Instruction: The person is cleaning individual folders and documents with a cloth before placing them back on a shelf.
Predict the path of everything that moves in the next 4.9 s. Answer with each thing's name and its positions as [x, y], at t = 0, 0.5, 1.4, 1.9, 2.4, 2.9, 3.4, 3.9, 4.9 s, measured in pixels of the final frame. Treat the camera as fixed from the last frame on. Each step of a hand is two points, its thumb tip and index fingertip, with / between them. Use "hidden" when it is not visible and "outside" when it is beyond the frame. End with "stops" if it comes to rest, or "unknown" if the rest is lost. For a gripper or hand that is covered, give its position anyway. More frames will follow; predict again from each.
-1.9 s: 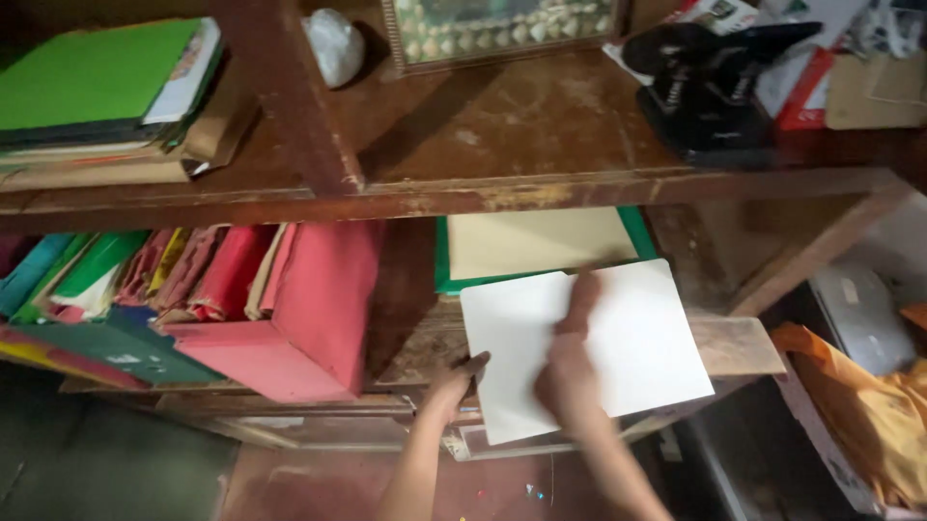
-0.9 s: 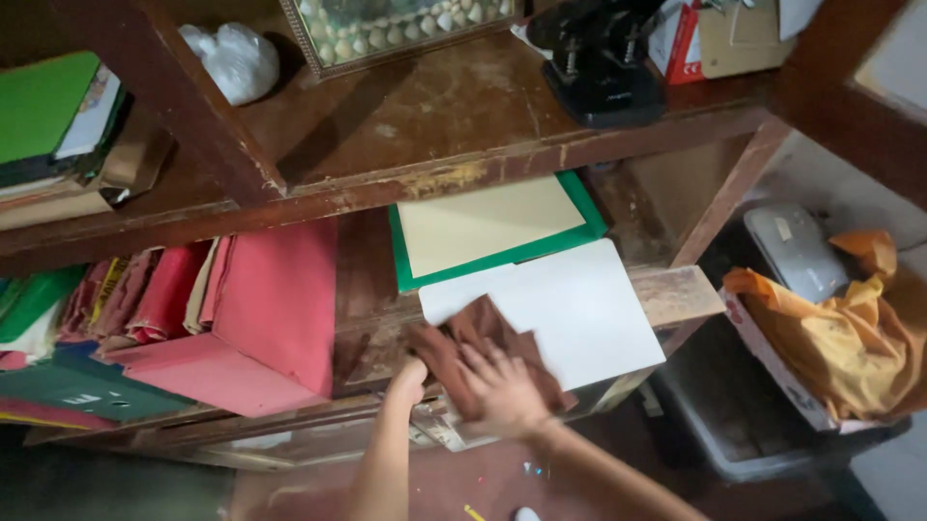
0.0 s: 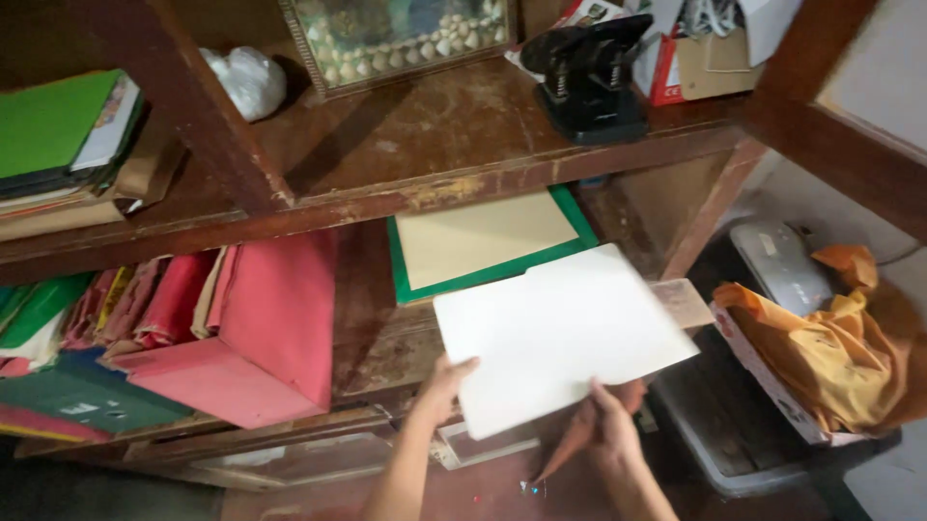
brown cleaning cloth: [587, 423] [514, 336] [456, 363] [600, 371] [535, 250] [515, 252] [526, 238] [527, 248] outside
white folder: [558, 337] [521, 338] [522, 342] [532, 351] [467, 253] [465, 265] [473, 248] [383, 256] [383, 256]
bright green folder with black spine: [41, 127] [41, 127] [41, 127] [41, 127] [41, 127] [41, 127] [41, 127] [41, 127] [7, 132]
left hand: [481, 359]/[474, 353] [426, 343]/[431, 343] [412, 365]/[416, 363] [451, 391]/[423, 355] [403, 287]/[374, 268] [462, 299]/[448, 250] [468, 291]/[444, 247] [277, 359]/[285, 329] outside
right hand: [591, 381]/[591, 372] [469, 393]/[486, 327] [421, 402]/[431, 355] [608, 390]/[595, 375] [543, 280]/[527, 251] [532, 284]/[518, 244] [515, 259]/[526, 236] [528, 245]/[524, 251] outside

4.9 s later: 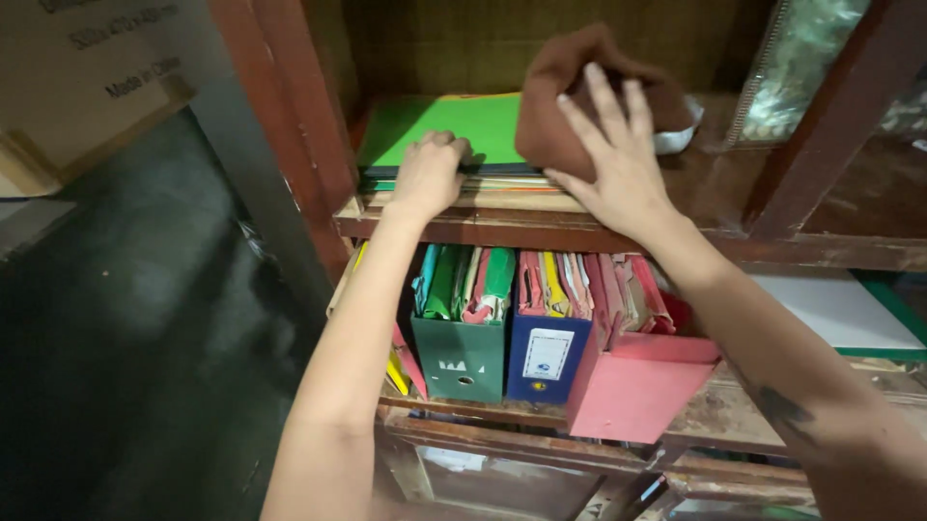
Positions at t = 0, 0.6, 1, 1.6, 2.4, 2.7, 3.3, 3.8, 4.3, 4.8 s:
brown cleaning cloth: [587, 101] [544, 160] [547, 158] [575, 141] [593, 113] [569, 111] [599, 155] outside outside outside
bright green folder with black spine: [456, 130] [469, 129] [466, 131] [488, 134] [502, 110] [498, 103] [510, 141] [685, 235] [921, 408] [837, 451]
left hand: [453, 176]/[462, 158] [428, 171]/[431, 164] [419, 169]/[423, 168] [438, 161]/[443, 161] [451, 120]/[456, 117] [471, 134]/[481, 98] [490, 167]/[512, 145] [626, 230]/[586, 144] outside [743, 431]/[743, 426]
right hand: [547, 172]/[562, 100] [536, 172]/[540, 129] [535, 162]/[543, 125] [563, 133]/[583, 95] [584, 117]/[614, 63] [581, 144]/[590, 79] [603, 182]/[592, 126] outside outside outside

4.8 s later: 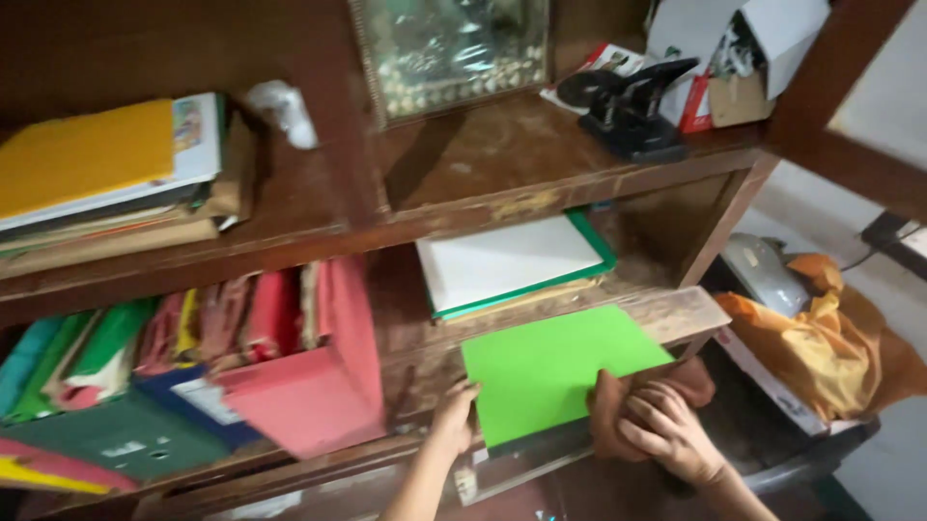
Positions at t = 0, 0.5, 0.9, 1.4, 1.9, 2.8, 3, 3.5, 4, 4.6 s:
brown cleaning cloth: [637, 405] [650, 324] [545, 340] [514, 361] [616, 334] [702, 380] [662, 409] [515, 366] [592, 324] [527, 389]
bright green folder with black spine: [558, 372] [558, 359] [561, 364] [564, 366] [549, 368] [680, 297] [595, 341] [554, 347] [535, 365] [537, 347]
left hand: [485, 385]/[486, 381] [487, 382]/[477, 383] [473, 384]/[460, 379] [466, 395]/[458, 389] [471, 388]/[458, 384] [537, 375]/[537, 374] [509, 384]/[487, 378] [463, 394]/[464, 394] [462, 398]/[455, 396] [458, 402]/[447, 403]
right hand: [630, 431]/[620, 418] [624, 347]/[619, 309] [524, 367]/[524, 340] [491, 390]/[491, 351] [587, 351]/[595, 319] [709, 355]/[723, 345] [663, 372]/[661, 379] [501, 418]/[506, 358] [574, 328]/[579, 300] [555, 435]/[537, 387]

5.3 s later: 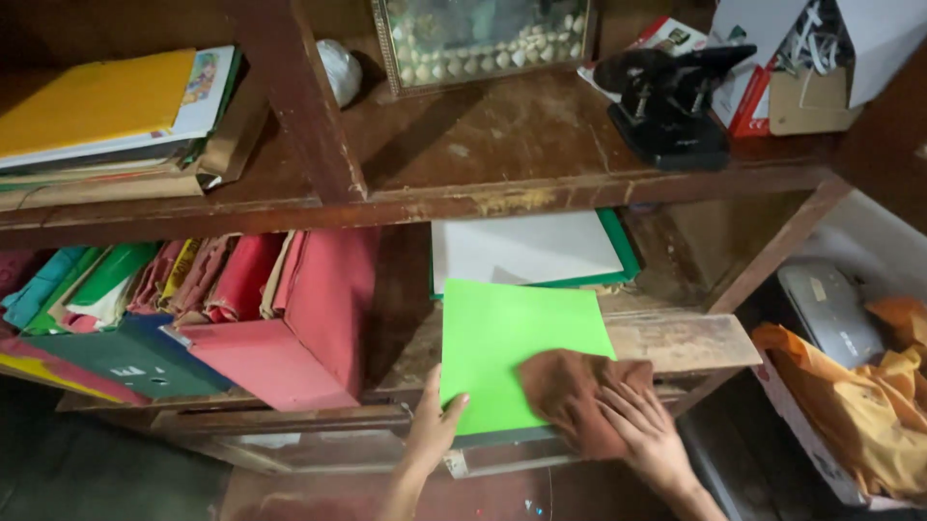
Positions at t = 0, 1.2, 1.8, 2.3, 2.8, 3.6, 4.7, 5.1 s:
brown cleaning cloth: [582, 397] [563, 268] [586, 251] [530, 241] outside [61, 161] [307, 289] [655, 458]
bright green folder with black spine: [524, 356] [475, 224] [495, 248] stops
yellow folder: [90, 101] [90, 101] [90, 101] [90, 101] [90, 101] [89, 99] [86, 226] [563, 351]
left hand: [465, 393]/[439, 360] [505, 291]/[485, 258] [479, 329]/[451, 297] [38, 235]/[71, 231] outside outside outside/[38, 459] [457, 415]/[469, 397]
right hand: [615, 428]/[592, 402] [533, 299]/[521, 253] [594, 264]/[592, 261] [525, 249]/[573, 250] outside [101, 155]/[17, 112] [258, 271]/[260, 243] [614, 423]/[632, 401]

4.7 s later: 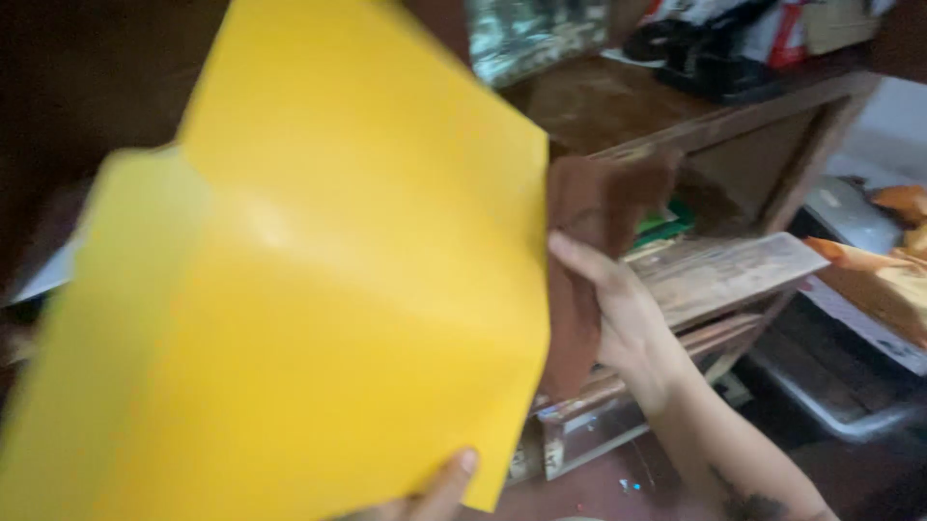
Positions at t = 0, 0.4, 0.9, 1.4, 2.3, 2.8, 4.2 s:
brown cleaning cloth: [594, 246] [843, 345] [742, 274] [659, 280] [701, 287] [670, 343] [693, 287]
yellow folder: [304, 275] [717, 287] [623, 331] [621, 336] [624, 325] [686, 297] [633, 310]
left hand: [510, 501]/[462, 432] [663, 359]/[656, 346] [558, 339]/[558, 347] [556, 352]/[555, 351] [568, 337]/[558, 341] [582, 332]/[590, 328] [578, 339]/[567, 338]
right hand: [553, 240]/[518, 229] [794, 328]/[793, 310] [724, 307]/[720, 263] [636, 296]/[623, 278] [660, 311]/[661, 277] [675, 367]/[666, 343] [638, 294]/[645, 265]

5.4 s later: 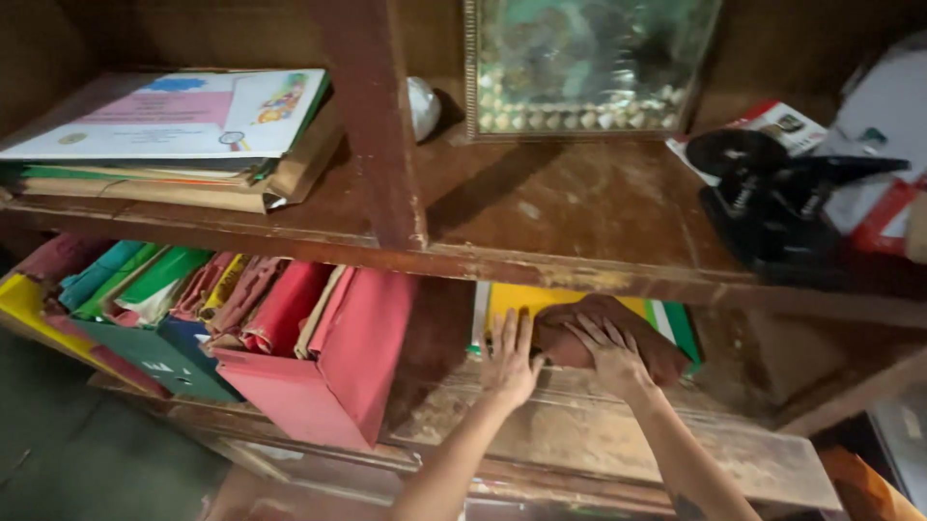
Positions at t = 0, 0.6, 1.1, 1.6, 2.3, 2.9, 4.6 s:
brown cleaning cloth: [605, 336] [647, 337] [295, 278] [147, 100] [204, 117] [201, 113] [27, 256]
yellow folder: [558, 311] [542, 327] stops
white booklet with pink and blue printed cover: [174, 113] [174, 113] [174, 113] [174, 113] [184, 90] [186, 80] [61, 210]
left hand: [542, 356]/[527, 317] [540, 357]/[529, 318] [125, 256]/[158, 253] [89, 132]/[91, 128] [105, 131]/[96, 122] [118, 118]/[109, 111] outside
right hand: [586, 380]/[571, 326] [638, 368]/[651, 348] [273, 262]/[302, 257] [202, 115]/[125, 60] [231, 145]/[195, 93] [224, 137]/[186, 89] [30, 259]/[24, 213]

